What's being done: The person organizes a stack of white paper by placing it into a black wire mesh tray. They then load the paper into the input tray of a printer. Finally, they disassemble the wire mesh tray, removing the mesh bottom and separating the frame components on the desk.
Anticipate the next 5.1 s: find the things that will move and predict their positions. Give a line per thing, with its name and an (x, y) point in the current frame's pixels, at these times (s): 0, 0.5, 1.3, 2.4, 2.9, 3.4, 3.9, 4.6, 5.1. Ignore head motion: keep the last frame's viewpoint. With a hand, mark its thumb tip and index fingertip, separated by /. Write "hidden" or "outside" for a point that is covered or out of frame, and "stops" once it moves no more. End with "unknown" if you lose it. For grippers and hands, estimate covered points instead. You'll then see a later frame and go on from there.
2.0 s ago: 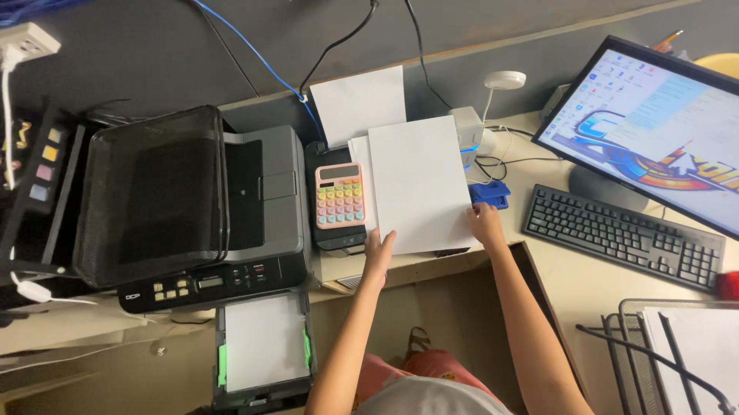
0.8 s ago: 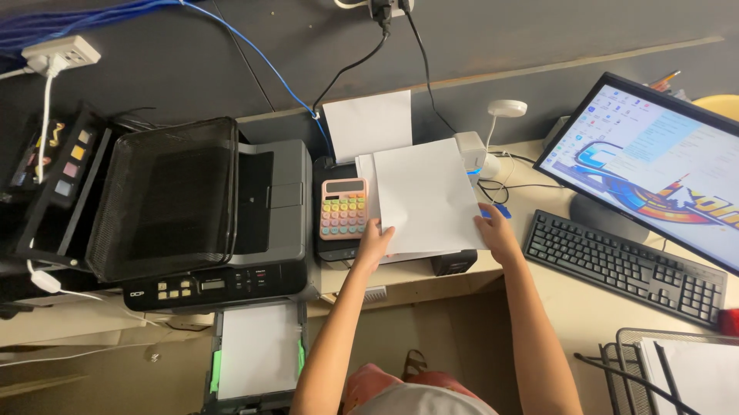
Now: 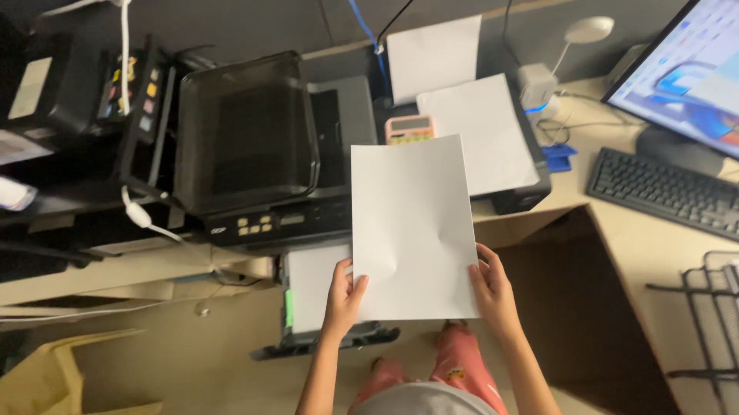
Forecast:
thin stack of white paper: (413, 228) (326, 333) (305, 301) (302, 285) (306, 285) (302, 287) (305, 271) stops
left hand: (366, 277)/(359, 260) (300, 370)/(296, 352) (285, 325)/(278, 313) (287, 297)/(283, 288) (292, 313)/(286, 300) (289, 324)/(288, 317) (292, 323)/(290, 326) (303, 323)/(299, 318) (366, 332)/(362, 332)
right hand: (470, 268)/(474, 247) (395, 357)/(398, 336) (361, 304)/(367, 291) (351, 295)/(358, 279) (349, 294)/(360, 275) (357, 307)/(357, 297) (347, 316)/(353, 319) (339, 323)/(343, 313) (368, 334)/(372, 321)

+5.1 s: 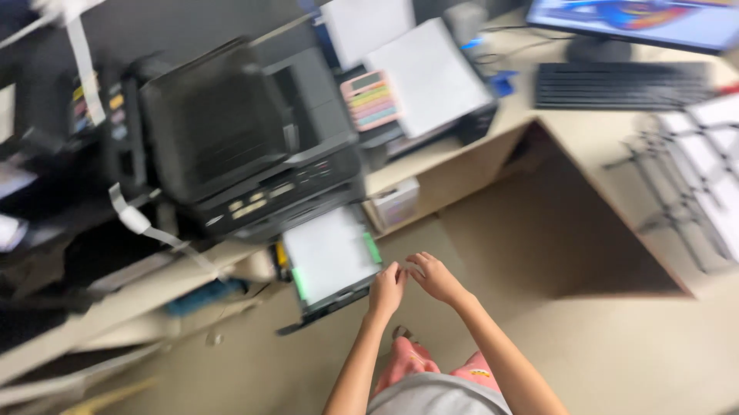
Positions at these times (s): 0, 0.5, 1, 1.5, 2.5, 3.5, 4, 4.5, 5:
thin stack of white paper: hidden hidden hidden hidden hidden hidden hidden (686, 206) outside
left hand: (406, 269)/(402, 273) (566, 253)/(565, 257) (679, 240)/(682, 232) (681, 216)/(666, 211) (703, 213)/(678, 203) (717, 204)/(693, 208) (700, 203)/(682, 206) (701, 204)/(690, 202) outside
right hand: (409, 268)/(408, 257) (613, 264)/(614, 272) (734, 260)/outside outside/(738, 207) outside outside outside outside outside

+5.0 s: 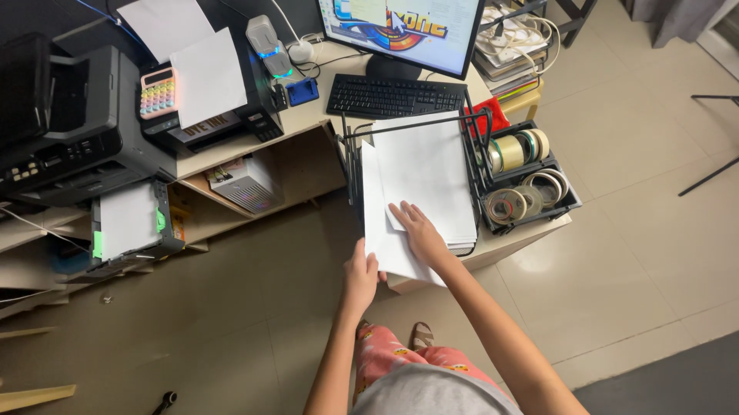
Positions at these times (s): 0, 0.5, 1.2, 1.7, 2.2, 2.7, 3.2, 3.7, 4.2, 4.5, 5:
thin stack of white paper: (386, 231) (393, 256) (407, 243) (415, 163) (431, 179) (426, 168) (275, 213) (179, 272) (168, 256) (167, 243) (174, 250)
left hand: (371, 254)/(371, 239) (350, 268)/(355, 240) (364, 240)/(366, 220) (370, 181)/(369, 171) (393, 192)/(390, 185) (384, 194)/(383, 190) (253, 245)/(258, 259) (166, 300)/(176, 304) (144, 277)/(145, 275) (149, 263)/(144, 261) (154, 260)/(151, 255)
right hand: (412, 229)/(391, 204) (417, 237)/(422, 240) (465, 230)/(458, 206) (460, 184)/(456, 176) (464, 192)/(464, 186) (458, 197)/(459, 193) (314, 209)/(314, 209) (203, 249)/(208, 252) (189, 238)/(193, 242) (188, 231)/(193, 232) (193, 245)/(198, 248)

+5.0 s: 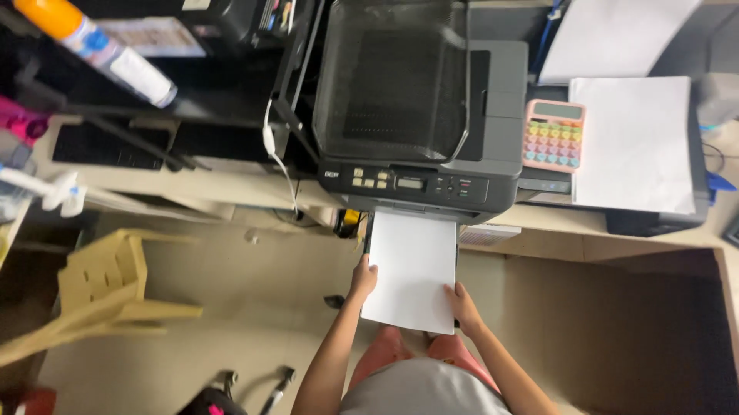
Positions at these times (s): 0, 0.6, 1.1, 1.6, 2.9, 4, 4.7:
thin stack of white paper: (411, 271) (396, 260) (399, 252) (400, 248) (413, 251) stops
left hand: (376, 263)/(369, 251) (370, 259)/(366, 258) (374, 250)/(367, 246) (377, 267)/(370, 268) (380, 277)/(368, 266) (397, 295)/(401, 303) (401, 299)/(409, 301)
right hand: (446, 285)/(442, 285) (442, 280)/(446, 275) (445, 261)/(446, 259) (441, 275)/(452, 257) (440, 290)/(438, 283) (435, 296)/(434, 292) (443, 307)/(432, 308)

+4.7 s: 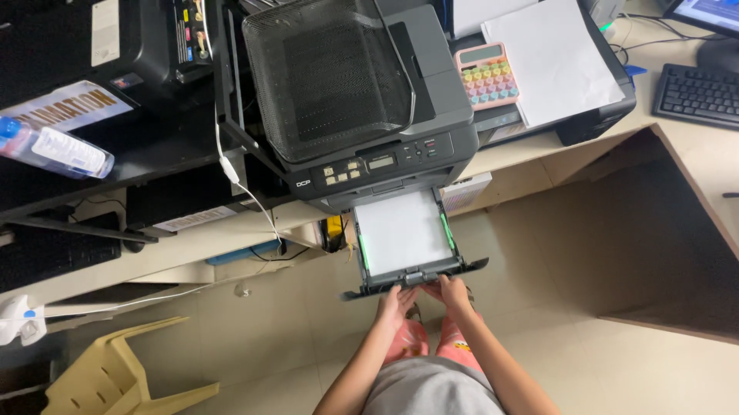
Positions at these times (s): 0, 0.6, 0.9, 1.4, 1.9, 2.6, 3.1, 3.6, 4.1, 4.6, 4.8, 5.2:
black printer paper tray with green guides: (405, 240) (405, 210) (404, 194) (408, 180) (664, 166) stops
left hand: (399, 285)/(407, 284) (392, 227)/(396, 226) (379, 206)/(389, 207) (385, 206)/(392, 196) (386, 207)/(395, 202) (576, 244)/(580, 253) outside outside outside outside outside outside
right hand: (439, 275)/(430, 280) (429, 216)/(423, 222) (424, 200)/(422, 201) (426, 198)/(424, 193) (442, 205)/(438, 197) (662, 289)/(635, 285) outside outside outside outside outside outside

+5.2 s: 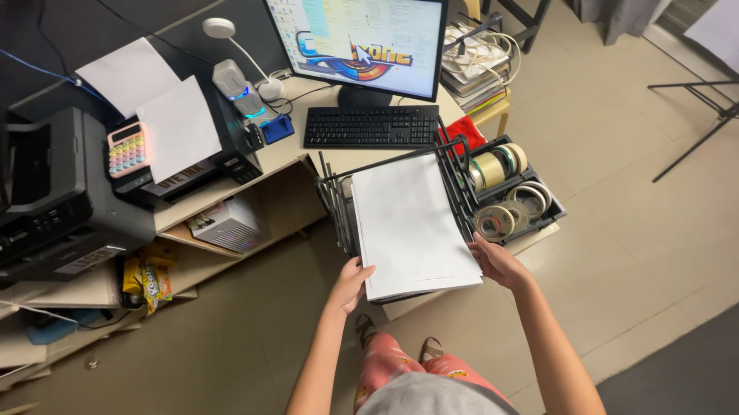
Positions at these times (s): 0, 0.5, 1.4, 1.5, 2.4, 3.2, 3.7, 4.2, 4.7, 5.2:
thick stack of white paper: (413, 226) (413, 237) (420, 206) (408, 195) (402, 203) (401, 207) (400, 220) (405, 228) (289, 244) (214, 260)
left hand: (372, 266)/(370, 257) (371, 274)/(376, 266) (377, 262)/(364, 243) (374, 248)/(361, 231) (360, 219)/(344, 203) (357, 201)/(340, 177) (359, 220)/(338, 198) (350, 244)/(333, 226) (220, 266)/(191, 247) (129, 266)/(117, 262)
right hand: (477, 235)/(462, 247) (445, 234)/(453, 223) (462, 228)/(467, 210) (454, 212)/(458, 198) (452, 197)/(452, 185) (447, 201)/(452, 187) (445, 207)/(453, 185) (453, 223)/(460, 208) (305, 209)/(312, 198) (222, 230)/(226, 217)

